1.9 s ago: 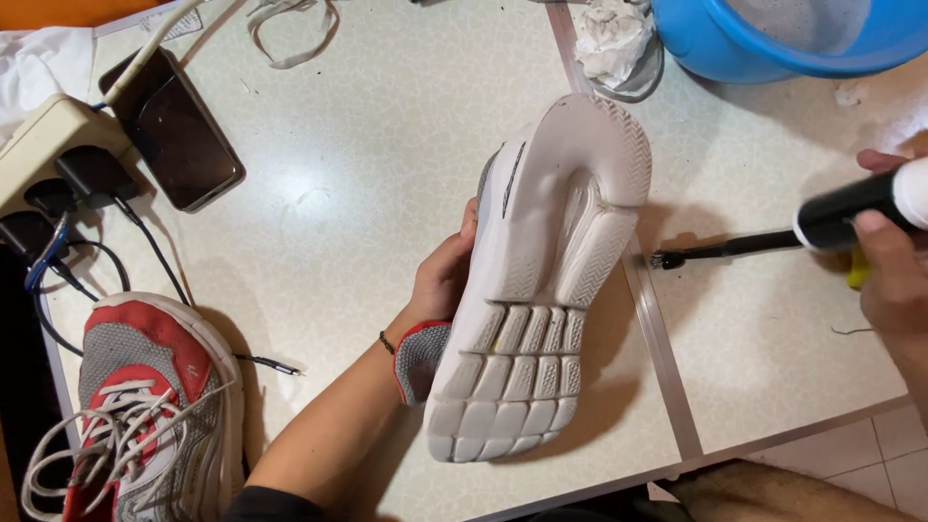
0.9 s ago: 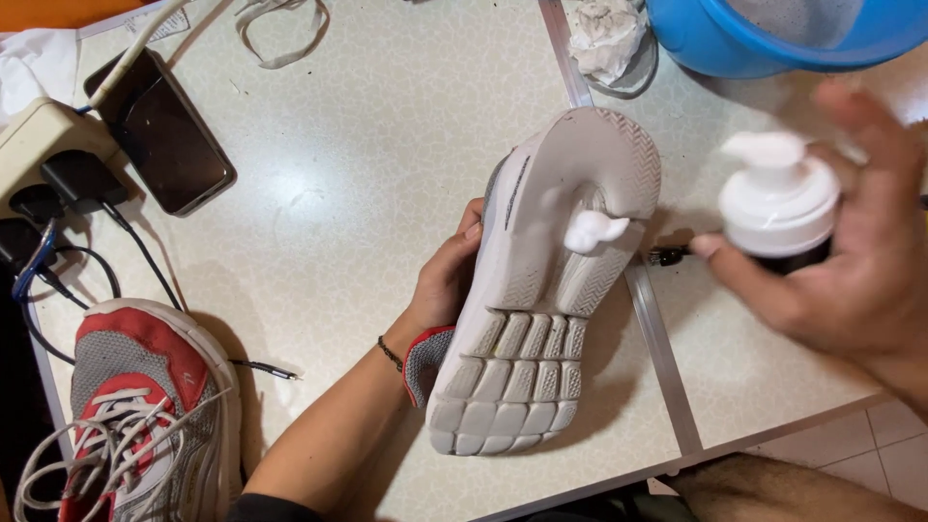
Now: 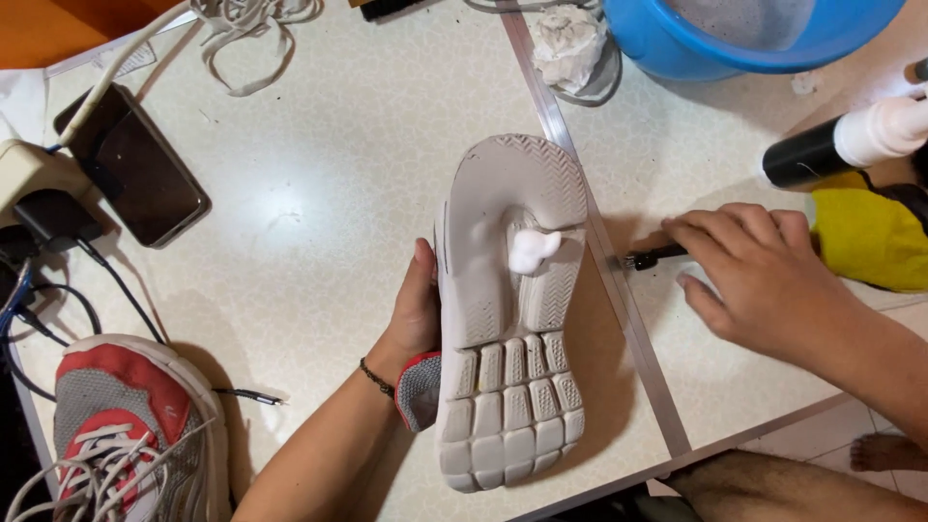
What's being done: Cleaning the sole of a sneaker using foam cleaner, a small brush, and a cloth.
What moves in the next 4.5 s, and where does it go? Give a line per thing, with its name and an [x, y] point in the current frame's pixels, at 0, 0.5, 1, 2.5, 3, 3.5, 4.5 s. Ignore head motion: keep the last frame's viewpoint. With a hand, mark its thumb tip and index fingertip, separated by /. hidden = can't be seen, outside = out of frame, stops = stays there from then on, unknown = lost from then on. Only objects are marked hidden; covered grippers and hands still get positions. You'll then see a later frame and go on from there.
grey and red sneaker with white sole: [508, 315] [505, 320] [491, 335] [504, 334] [499, 342] [506, 338] [503, 334]
small black brush: [682, 248] [739, 216] [669, 184] [686, 205] [679, 221] [697, 223] [649, 233]
left hand: [425, 239]/[502, 232] [418, 229]/[496, 223] [414, 235]/[488, 220] [439, 251]/[459, 311] [440, 253]/[460, 309] [440, 251]/[467, 309] [438, 257]/[504, 273]
right hand: [684, 284]/[670, 223] [688, 258]/[645, 221] [550, 231]/[577, 207] [583, 235]/[595, 218] [572, 247]/[584, 227] [592, 264]/[597, 248] [591, 246]/[599, 236]

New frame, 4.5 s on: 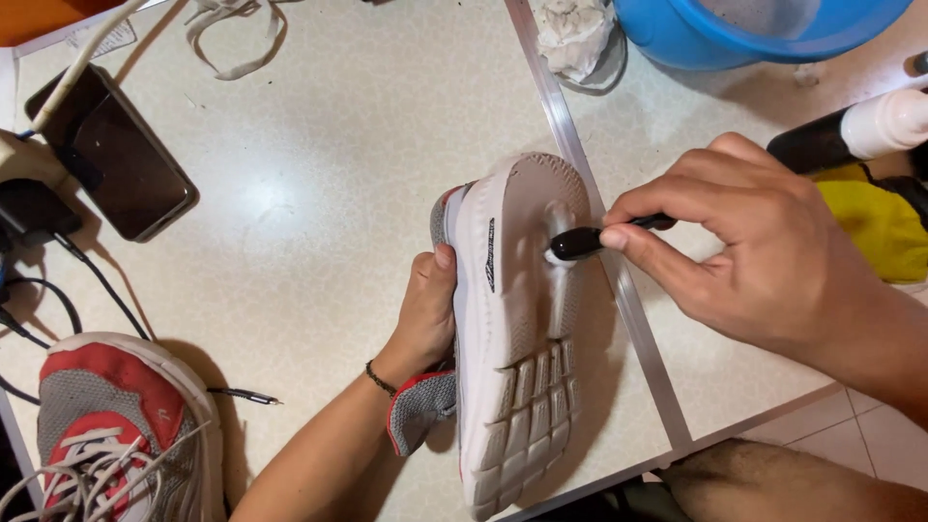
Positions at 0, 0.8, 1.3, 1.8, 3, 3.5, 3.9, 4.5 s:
grey and red sneaker with white sole: [510, 326] [515, 322] [513, 322] [520, 324] [511, 336] [513, 325] [511, 320] [509, 300]
small black brush: [660, 222] [691, 211] [671, 221] [695, 215] [709, 224] [702, 250] [692, 252] [631, 284]
left hand: [444, 247]/[509, 264] [447, 246]/[504, 269] [451, 244]/[481, 293] [451, 245]/[460, 304] [456, 251]/[446, 307] [453, 244]/[439, 305] [441, 241]/[449, 301] [429, 240]/[457, 290]
right hand: [607, 236]/[614, 225] [643, 225]/[645, 217] [615, 239]/[625, 230] [647, 233]/[648, 220] [613, 249]/[612, 252] [615, 271]/[607, 279] [596, 298]/[600, 280] [549, 340]/[552, 317]

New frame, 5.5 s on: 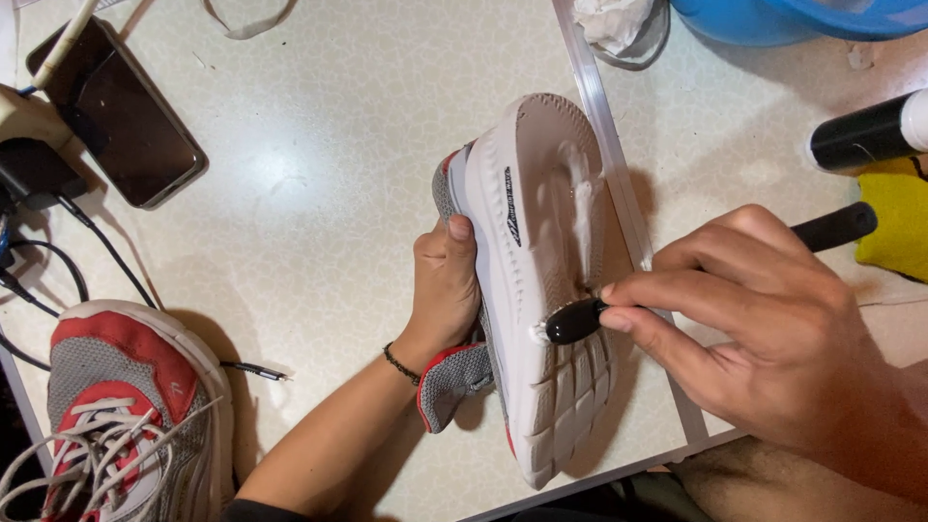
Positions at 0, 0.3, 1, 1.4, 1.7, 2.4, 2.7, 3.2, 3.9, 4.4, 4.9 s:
grey and red sneaker with white sole: [531, 284] [527, 280] [520, 269] [527, 274] [528, 275] [527, 279] [529, 281] [528, 281] [526, 286] [534, 285] [526, 279]
small black brush: [703, 271] [725, 264] [689, 255] [703, 238] [692, 217] [710, 232] [708, 238] [679, 264] [704, 247] [735, 229] [721, 251]
left hand: [461, 221]/[465, 274] [453, 215]/[452, 274] [432, 223]/[471, 261] [444, 221]/[451, 271] [452, 219]/[452, 272] [455, 223]/[453, 272] [458, 222]/[454, 272] [456, 227]/[445, 274] [444, 221]/[461, 276] [453, 224]/[460, 279] [446, 215]/[456, 272]
right hand: [602, 317]/[612, 294] [626, 312]/[641, 289] [610, 280]/[616, 274] [612, 284]/[615, 279] [613, 278]/[605, 264] [614, 310]/[604, 288] [619, 307]/[606, 284] [602, 325]/[586, 301] [635, 305]/[622, 282] [659, 268]/[655, 254] [644, 309]/[639, 289]

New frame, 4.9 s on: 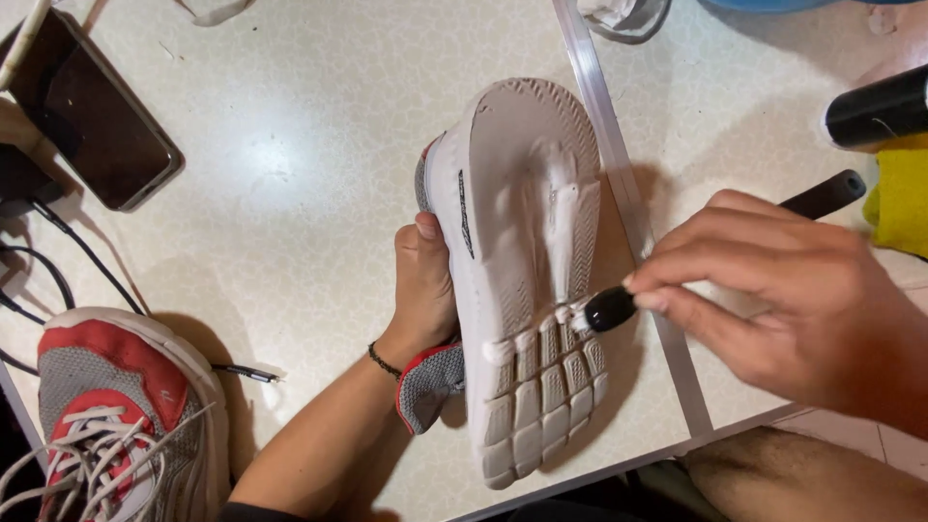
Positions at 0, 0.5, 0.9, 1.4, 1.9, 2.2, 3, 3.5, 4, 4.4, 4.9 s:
small black brush: [722, 248] [725, 237] [742, 231] [698, 255] [710, 232] [721, 228] [727, 243] [738, 239] [741, 243] [748, 242] [738, 250]
left hand: [427, 214]/[443, 272] [432, 215]/[442, 274] [433, 219]/[447, 276] [399, 220]/[458, 252] [401, 215]/[467, 233] [402, 219]/[467, 161] [429, 211]/[499, 184] [436, 217]/[495, 207] [435, 218]/[502, 209] [441, 220]/[504, 211] [438, 220]/[503, 220]
right hand: [639, 311]/[633, 290] [642, 282]/[635, 266] [651, 276]/[647, 264] [603, 291]/[615, 278] [636, 257]/[639, 238] [636, 280]/[621, 260] [629, 298]/[642, 274] [628, 277]/[627, 257] [627, 298]/[626, 269] [633, 292]/[638, 267] [616, 294]/[622, 271]

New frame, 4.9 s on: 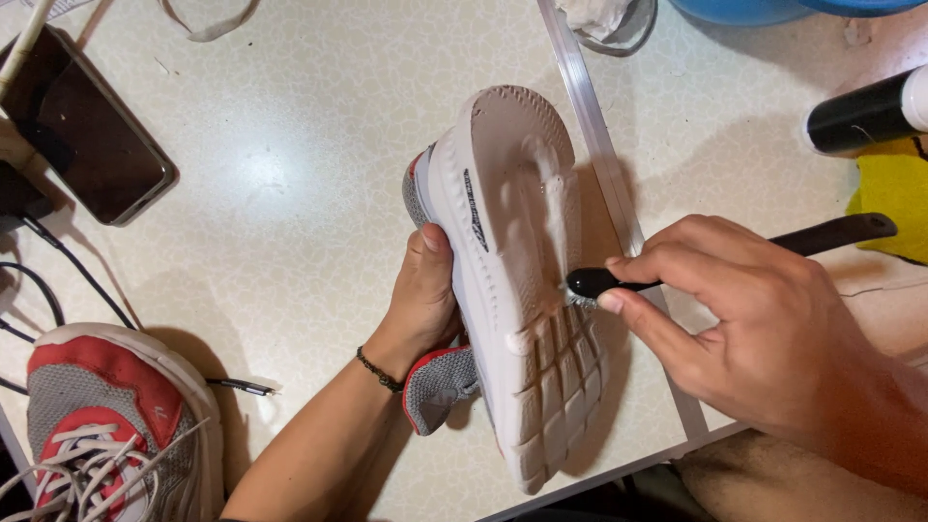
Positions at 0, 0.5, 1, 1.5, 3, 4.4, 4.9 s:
grey and red sneaker with white sole: [512, 284] [507, 284] [512, 283] [508, 280] [503, 285] [486, 284] [470, 287]
black and white foam cleaner pump bottle: [877, 112] [877, 112] [877, 112] [877, 112] [877, 112] [877, 112] [820, 151]
small black brush: [728, 254] [720, 253] [735, 249] [738, 235] [716, 262] [786, 164] [786, 164]
left hand: [433, 227]/[497, 227] [428, 224]/[490, 217] [431, 224]/[497, 215] [431, 219]/[498, 208] [430, 225]/[495, 221] [380, 209]/[466, 190] [377, 216]/[454, 201]
right hand: [610, 298]/[616, 276] [611, 305]/[609, 274] [615, 293]/[619, 269] [608, 287]/[619, 263] [607, 308]/[615, 283] outside/[639, 487] unknown

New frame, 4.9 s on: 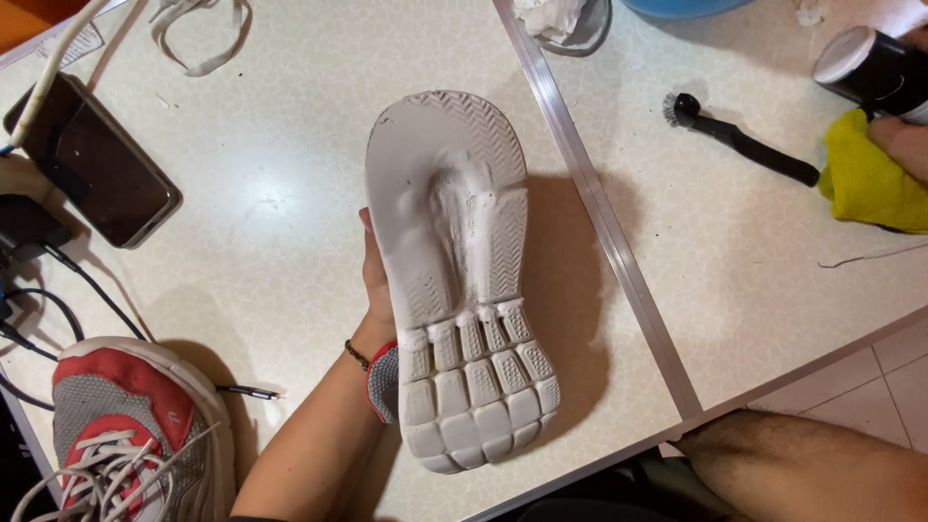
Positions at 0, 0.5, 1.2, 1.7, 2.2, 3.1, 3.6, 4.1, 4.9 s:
grey and red sneaker with white sole: [457, 283] [463, 286] [462, 285] [466, 284] [478, 285] [478, 302] [480, 303] [483, 306] [487, 293]
black and white foam cleaner pump bottle: [737, 124] [728, 146] [618, 57] stops
yellow microfiber cloth: hidden hidden [859, 144] [776, 156] [692, 168] [509, 344] [561, 147] [531, 255] [517, 366]
left hand: [365, 222]/[435, 202] [369, 215]/[450, 191] [370, 216]/[448, 201] [372, 227]/[444, 207] [381, 214]/[460, 189] [391, 229]/[479, 209] [386, 229]/[471, 200] [402, 229]/[479, 200] [398, 226]/[466, 190]

